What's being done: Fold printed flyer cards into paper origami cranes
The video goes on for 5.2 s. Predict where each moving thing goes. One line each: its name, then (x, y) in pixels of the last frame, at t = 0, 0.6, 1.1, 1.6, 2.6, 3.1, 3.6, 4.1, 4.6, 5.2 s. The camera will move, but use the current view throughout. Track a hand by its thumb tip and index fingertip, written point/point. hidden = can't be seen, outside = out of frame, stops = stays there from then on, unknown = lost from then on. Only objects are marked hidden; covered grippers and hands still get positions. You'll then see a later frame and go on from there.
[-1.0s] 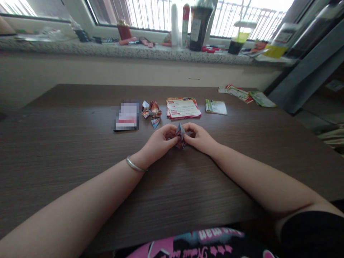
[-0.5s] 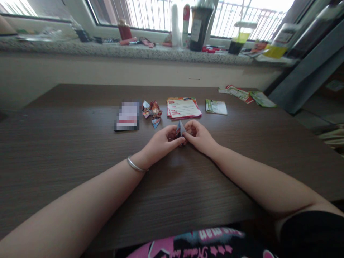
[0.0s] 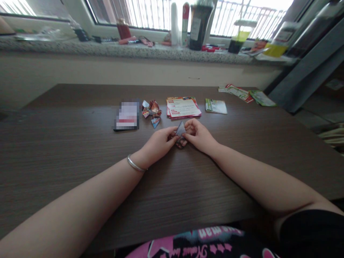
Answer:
left hand: (179, 137)/(182, 133) (177, 139)/(178, 138) (177, 140)/(176, 139) (179, 143)/(178, 138) (176, 144)/(186, 139) (176, 146)/(186, 139) (174, 146)/(185, 138) (174, 146)/(183, 137) (176, 142)/(180, 135) (177, 143)/(175, 139)
right hand: (181, 136)/(185, 128) (180, 140)/(181, 135) (179, 145)/(180, 135) (180, 150)/(180, 136) (189, 136)/(184, 139) (189, 137)/(178, 134) (185, 130)/(179, 123) (185, 130)/(180, 122) (183, 134)/(180, 130) (181, 141)/(180, 139)

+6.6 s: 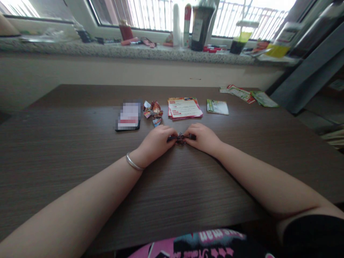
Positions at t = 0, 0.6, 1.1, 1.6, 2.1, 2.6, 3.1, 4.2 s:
left hand: (176, 139)/(176, 139) (176, 139)/(174, 141) (175, 140)/(174, 141) (177, 141)/(176, 141) (176, 141)/(175, 142) (167, 139)/(165, 143) (174, 143)/(173, 144) (174, 128)/(174, 135)
right hand: (184, 140)/(185, 139) (189, 139)/(190, 140) (190, 139)/(190, 141) (190, 139)/(189, 139) (186, 141)/(186, 141) (190, 141)/(190, 141) (192, 140)/(193, 141) (185, 138)/(185, 137)

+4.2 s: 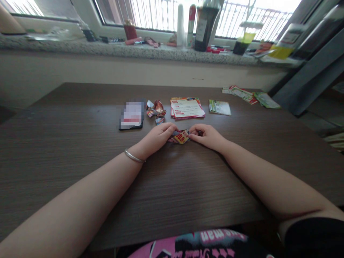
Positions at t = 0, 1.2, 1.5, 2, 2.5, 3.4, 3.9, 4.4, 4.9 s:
partly folded printed paper crane: (182, 136) (185, 139) (185, 138) (187, 138) (187, 137) stops
left hand: (177, 127)/(178, 134) (176, 140)/(178, 143) (177, 145)/(181, 143) (181, 148)/(186, 139) (183, 156)/(192, 141) (183, 150)/(191, 140) (182, 148)/(188, 140) (181, 147)/(188, 139) (183, 145)/(186, 141)
right hand: (188, 137)/(188, 136) (193, 140)/(191, 141) (196, 143)/(190, 143) (203, 146)/(190, 145) (200, 143)/(195, 145) (192, 140)/(192, 139) (189, 140)/(186, 134) (190, 136)/(186, 127) (193, 137)/(186, 126)

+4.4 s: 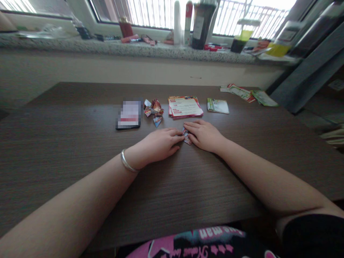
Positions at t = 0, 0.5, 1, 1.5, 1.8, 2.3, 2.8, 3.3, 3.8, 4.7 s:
left hand: (179, 146)/(186, 138) (181, 144)/(184, 139) (179, 140)/(178, 139) (179, 139)/(175, 131) (180, 139)/(177, 132) (178, 138)/(180, 135) (177, 137)/(180, 136) (177, 138)/(182, 139) (177, 139)/(183, 139) (173, 140)/(174, 141)
right hand: (188, 135)/(184, 126) (190, 136)/(184, 124) (188, 134)/(184, 129) (185, 145)/(181, 129) (186, 137)/(183, 132) (187, 139)/(184, 135) (187, 136)/(184, 137) (189, 138)/(181, 139) (189, 139)/(182, 140) (194, 139)/(190, 141)

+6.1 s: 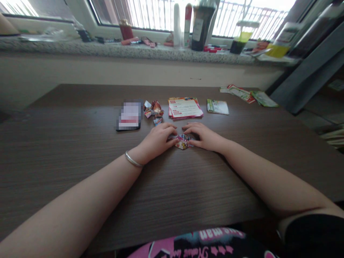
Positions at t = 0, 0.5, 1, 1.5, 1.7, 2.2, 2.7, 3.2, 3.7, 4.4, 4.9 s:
left hand: (178, 140)/(177, 136) (179, 139)/(181, 136) (182, 144)/(183, 142) (180, 142)/(182, 142) (180, 141)/(182, 142) (182, 143)/(181, 139) (177, 137)/(179, 134) (179, 140)/(181, 125) (179, 138)/(179, 126) (178, 138)/(179, 125) (180, 138)/(181, 136)
right hand: (187, 143)/(184, 136) (189, 142)/(186, 136) (191, 140)/(187, 141) (190, 139)/(187, 141) (190, 135)/(187, 135) (186, 142)/(186, 135) (185, 138)/(187, 137) (185, 140)/(184, 131) (184, 141)/(182, 131) (184, 139)/(182, 132) (187, 135)/(187, 137)

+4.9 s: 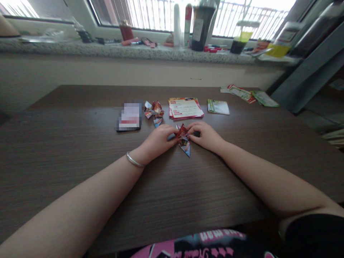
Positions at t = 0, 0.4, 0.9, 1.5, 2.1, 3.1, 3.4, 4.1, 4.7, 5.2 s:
left hand: (180, 139)/(182, 137) (179, 139)/(179, 139) (177, 140)/(183, 141) (177, 141)/(181, 141) (172, 142)/(176, 143) (178, 143)/(180, 141) (179, 143)/(180, 138) (177, 140)/(175, 142) (178, 140)/(176, 140) (180, 141)/(177, 139)
right hand: (188, 136)/(187, 137) (189, 137)/(185, 138) (189, 140)/(184, 142) (188, 141)/(184, 141) (194, 140)/(192, 142) (189, 142)/(191, 142) (186, 146)/(191, 143) (187, 142)/(183, 139) stops

